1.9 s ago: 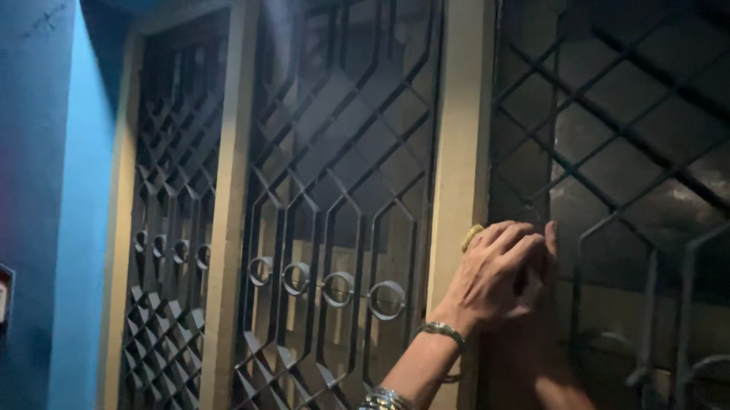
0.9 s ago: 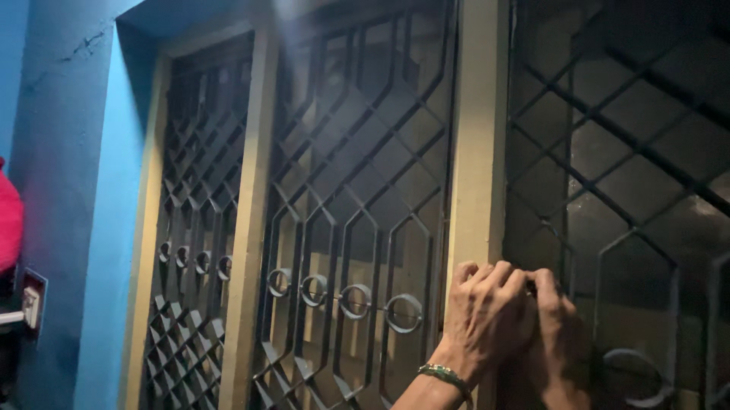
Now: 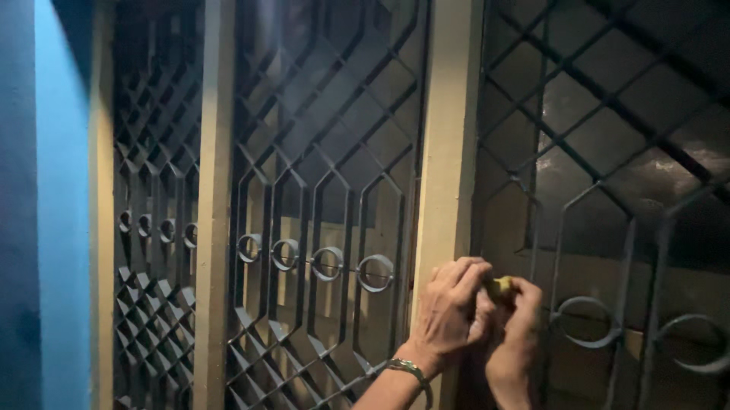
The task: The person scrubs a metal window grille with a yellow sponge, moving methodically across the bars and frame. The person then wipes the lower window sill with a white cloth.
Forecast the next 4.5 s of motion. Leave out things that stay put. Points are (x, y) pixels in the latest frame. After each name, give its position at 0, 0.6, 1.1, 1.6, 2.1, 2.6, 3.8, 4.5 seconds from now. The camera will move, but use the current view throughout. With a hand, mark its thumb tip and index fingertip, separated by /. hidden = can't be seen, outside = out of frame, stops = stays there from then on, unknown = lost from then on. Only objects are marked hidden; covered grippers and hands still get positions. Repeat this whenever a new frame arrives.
yellow sponge: (500, 287) hidden hidden hidden hidden hidden (492, 322) (521, 314)
left hand: (486, 303)/(489, 273) (494, 334)/(489, 292) (505, 303)/(503, 275) (507, 313)/(494, 259) (507, 323)/(507, 270) (513, 343)/(524, 298) (507, 402)/(530, 366) (527, 374)/(525, 321)
right hand: (492, 299)/(510, 279) (504, 346)/(491, 301) (506, 329)/(499, 307) (516, 305)/(509, 290) (504, 325)/(509, 297) (497, 321)/(490, 281) (501, 372)/(496, 337) (518, 361)/(513, 335)

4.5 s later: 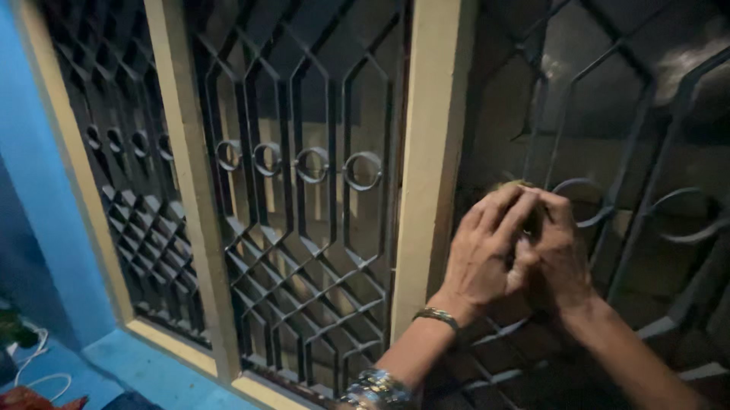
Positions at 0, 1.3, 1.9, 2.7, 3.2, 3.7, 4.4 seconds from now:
yellow sponge: (520, 186) (493, 305) (492, 271) hidden hidden (560, 253) hidden
left hand: (522, 244)/(526, 191) (493, 355)/(499, 303) (472, 296)/(479, 265) (493, 250)/(490, 219) (465, 294)/(464, 267) (522, 261)/(522, 226) (626, 171)/(637, 138)
right hand: (511, 233)/(509, 208) (500, 351)/(497, 314) (473, 295)/(485, 274) (456, 261)/(482, 242) (455, 289)/(459, 279) (570, 276)/(577, 240) (603, 197)/(598, 175)

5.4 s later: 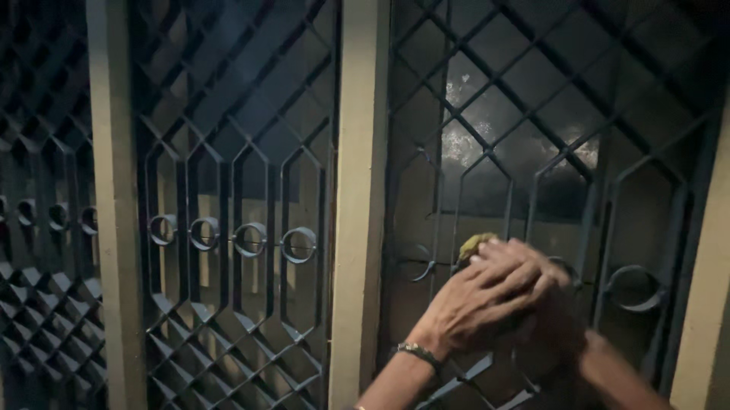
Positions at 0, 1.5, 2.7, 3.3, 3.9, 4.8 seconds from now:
yellow sponge: (476, 246) hidden hidden (518, 134) (539, 146) (569, 114)
left hand: (527, 320)/(552, 282) (575, 159)/(562, 108) (578, 135)/(559, 104) (538, 179)/(514, 168) (554, 214)/(550, 179) (563, 195)/(557, 137)
right hand: (486, 287)/(476, 249) (512, 175)/(520, 151) (542, 123)/(543, 104) (518, 150)/(518, 125) (553, 167)/(540, 138) (567, 157)/(556, 140)

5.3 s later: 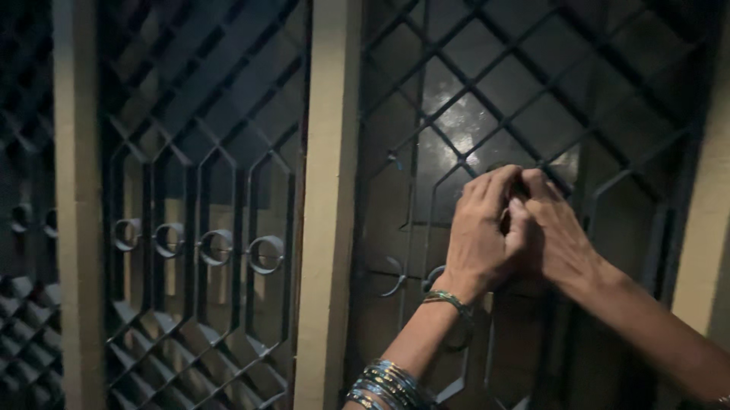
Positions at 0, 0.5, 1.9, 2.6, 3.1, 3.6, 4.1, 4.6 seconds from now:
yellow sponge: (522, 174) (506, 200) hidden hidden (500, 196) (518, 167) (512, 196) (506, 224)
left hand: (517, 202)/(513, 168) (509, 249)/(514, 205) outside/(480, 374) outside/(485, 398) (504, 239)/(491, 205) (532, 235)/(513, 178) (531, 208)/(515, 167) (511, 259)/(497, 219)
right hand: (498, 221)/(506, 190) (503, 248)/(508, 221) (476, 406)/(477, 388) outside (515, 222)/(519, 201) (490, 220)/(509, 180) (507, 199)/(522, 182) (497, 254)/(496, 225)

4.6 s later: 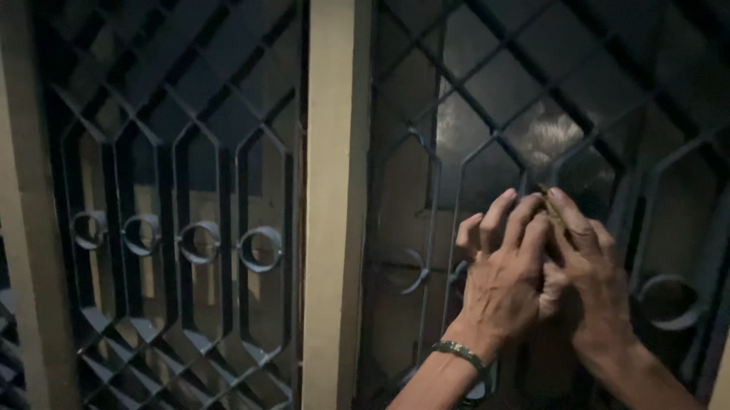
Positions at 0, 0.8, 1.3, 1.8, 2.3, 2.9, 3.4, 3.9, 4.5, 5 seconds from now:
yellow sponge: (552, 216) (532, 335) (526, 380) (524, 403) outside outside outside outside outside outside
left hand: (564, 262)/(545, 211) (538, 387)/(525, 335) outside/(517, 380) outside/(509, 399) outside outside outside outside outside outside
right hand: (536, 253)/(535, 217) (528, 382)/(525, 341) outside/(518, 384) outside outside outside outside outside outside outside

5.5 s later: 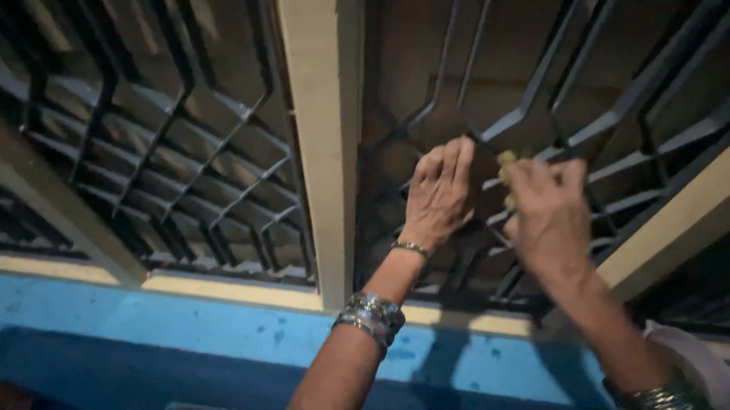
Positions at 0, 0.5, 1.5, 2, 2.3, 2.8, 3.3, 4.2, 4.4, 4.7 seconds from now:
yellow sponge: (508, 177) (489, 182) (519, 187) (515, 197) (503, 189) (503, 208) (492, 183) (497, 186) (510, 201) (557, 243)
left hand: (467, 203)/(467, 140) (473, 181)/(470, 141) (475, 183)/(469, 141) (474, 195)/(467, 142) (476, 195)/(467, 144) (476, 197)/(465, 145) (474, 193)/(467, 147) (476, 192)/(466, 144) (476, 190)/(467, 144) (502, 250)/(507, 182)
right hand: (525, 209)/(513, 171) (493, 194)/(494, 155) (533, 196)/(534, 160) (531, 229)/(524, 167) (516, 194)/(513, 149) (511, 229)/(520, 170) (492, 196)/(497, 152) (504, 205)/(504, 152) (524, 224)/(512, 164) (564, 262)/(552, 215)

